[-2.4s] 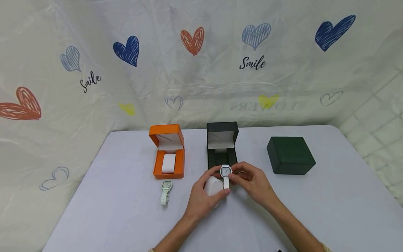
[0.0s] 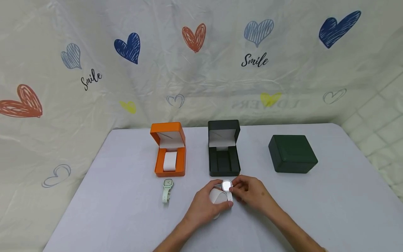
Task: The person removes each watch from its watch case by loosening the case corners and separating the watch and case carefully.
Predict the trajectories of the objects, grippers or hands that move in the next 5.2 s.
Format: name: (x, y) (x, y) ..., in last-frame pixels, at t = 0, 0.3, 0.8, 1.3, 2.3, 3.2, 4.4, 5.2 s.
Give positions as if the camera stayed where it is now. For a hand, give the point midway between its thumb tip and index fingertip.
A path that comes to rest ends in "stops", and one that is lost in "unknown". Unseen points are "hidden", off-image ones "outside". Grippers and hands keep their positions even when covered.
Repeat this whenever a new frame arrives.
white watch cushion: (218, 197) (218, 197) (218, 198) (217, 198) (212, 191) (220, 176) (226, 169) (226, 160)
left hand: (233, 193) (232, 194) (232, 195) (232, 195) (225, 178) (222, 164) (225, 163) (228, 161)
right hand: (235, 190) (236, 190) (236, 190) (237, 189) (239, 186) (234, 174) (237, 168) (238, 161)

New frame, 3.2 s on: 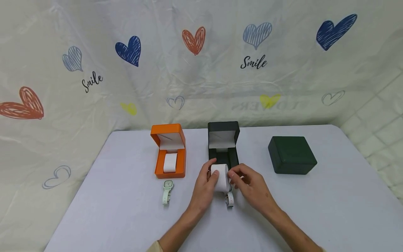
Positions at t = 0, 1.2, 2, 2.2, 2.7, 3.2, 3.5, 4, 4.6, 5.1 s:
white watch cushion: (220, 177) (226, 169) (226, 161) (225, 160) stops
right hand: (234, 175) (237, 169) (238, 162) stops

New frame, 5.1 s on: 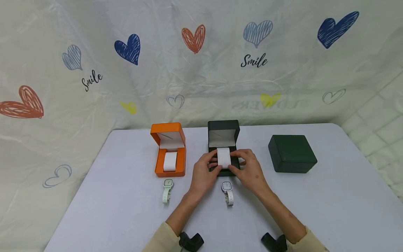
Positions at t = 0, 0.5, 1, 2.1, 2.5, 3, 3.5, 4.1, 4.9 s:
left hand: (225, 159) (225, 159) (225, 160) (225, 160) (226, 158) (241, 160) (254, 163) (264, 168) (271, 169)
right hand: (235, 161) (235, 161) (235, 162) (236, 161) (242, 161) (262, 154) (282, 150) (305, 151) (310, 155)

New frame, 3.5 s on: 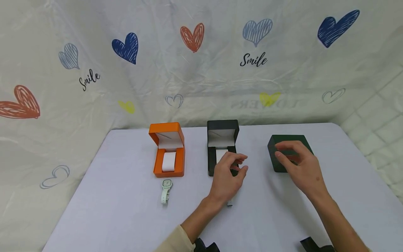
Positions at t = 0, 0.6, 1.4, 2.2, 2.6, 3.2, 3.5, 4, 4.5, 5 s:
left hand: (253, 164) (263, 168) (270, 170) (281, 171) (283, 170) (287, 170) (288, 168) (288, 166) (287, 163) (285, 158)
right hand: (282, 150) (305, 151) (310, 155) stops

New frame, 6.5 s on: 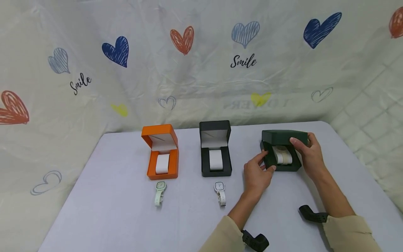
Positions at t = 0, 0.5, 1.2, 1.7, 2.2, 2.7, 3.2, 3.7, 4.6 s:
green watch box: (283, 150) (283, 150) (281, 146) (280, 144) stops
right hand: (301, 138) (301, 141) (301, 138) (296, 138) (295, 139) (291, 144) (285, 152) (284, 155) (283, 154)

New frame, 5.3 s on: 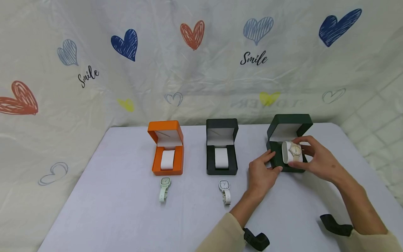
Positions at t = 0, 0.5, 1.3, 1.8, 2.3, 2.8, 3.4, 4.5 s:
gold watch with beige strap: (295, 150) (296, 150) (299, 154) (300, 156) (299, 158) (300, 161) (297, 166) (300, 172)
white watch cushion: (290, 153) (291, 152) (293, 155) (294, 156) (292, 157) (293, 160) (289, 163) (292, 167)
left hand: (285, 160) (284, 160) (291, 154) (293, 154) (294, 151) (297, 155) (295, 159) (298, 164)
right hand: (297, 154) (299, 153) (301, 156) (303, 158) (303, 160) (304, 164) (300, 167) (299, 171)

